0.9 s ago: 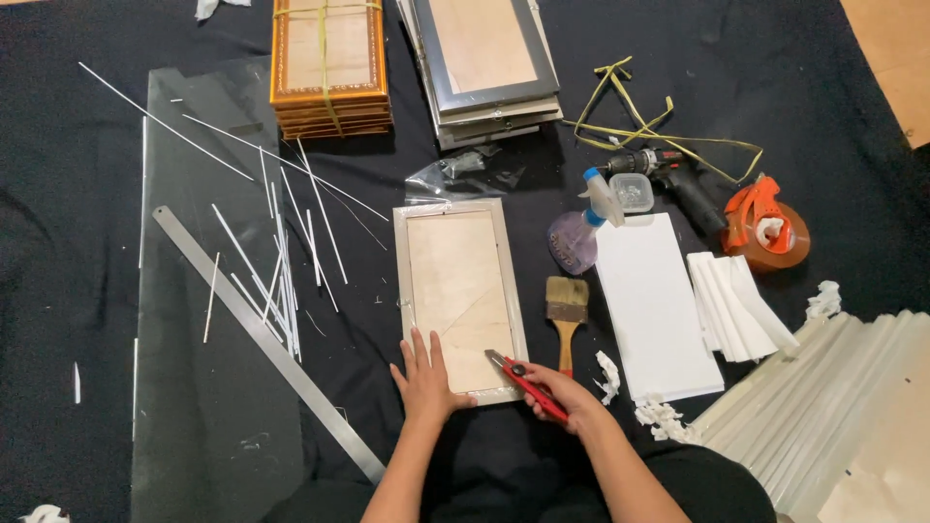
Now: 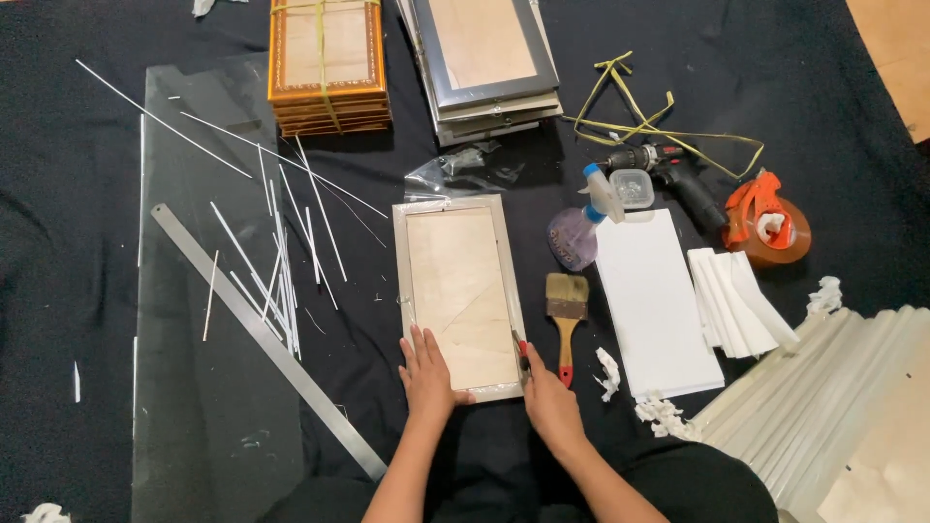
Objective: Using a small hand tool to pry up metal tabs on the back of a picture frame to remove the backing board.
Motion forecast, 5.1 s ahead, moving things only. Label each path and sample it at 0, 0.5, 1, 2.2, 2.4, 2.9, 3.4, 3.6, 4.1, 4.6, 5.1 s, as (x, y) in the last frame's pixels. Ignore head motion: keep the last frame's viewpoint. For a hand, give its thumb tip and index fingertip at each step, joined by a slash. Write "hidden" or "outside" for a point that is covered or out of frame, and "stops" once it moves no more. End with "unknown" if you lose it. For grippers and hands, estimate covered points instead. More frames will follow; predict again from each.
red utility knife: (523, 359) (542, 356) (540, 355) (542, 355) (545, 357) (548, 364) (543, 344) (540, 352) (536, 358) (519, 346) (516, 348)
wooden paintbrush with red-tipped handle: (567, 312) (567, 312) (567, 312) (567, 312) (567, 312) (567, 312) (567, 312) (567, 312) (561, 331) stops
left hand: (476, 401)/(425, 331) (476, 403)/(424, 333) (475, 403)/(426, 332) (475, 404)/(429, 326) (475, 403)/(434, 325) (496, 387)/(446, 330) (494, 390)/(443, 329) (495, 390)/(444, 328) (491, 392)/(453, 327) (484, 384)/(458, 336) (466, 378)/(468, 338)
right hand: (529, 381)/(531, 345) (546, 372)/(536, 343) (544, 365)/(537, 344) (549, 349)/(536, 342) (549, 352)/(539, 346) (542, 348)/(532, 356) (546, 354)/(549, 343) (544, 352)/(540, 353) (522, 348)/(530, 365) (519, 361)/(532, 356) (524, 364)/(531, 360)

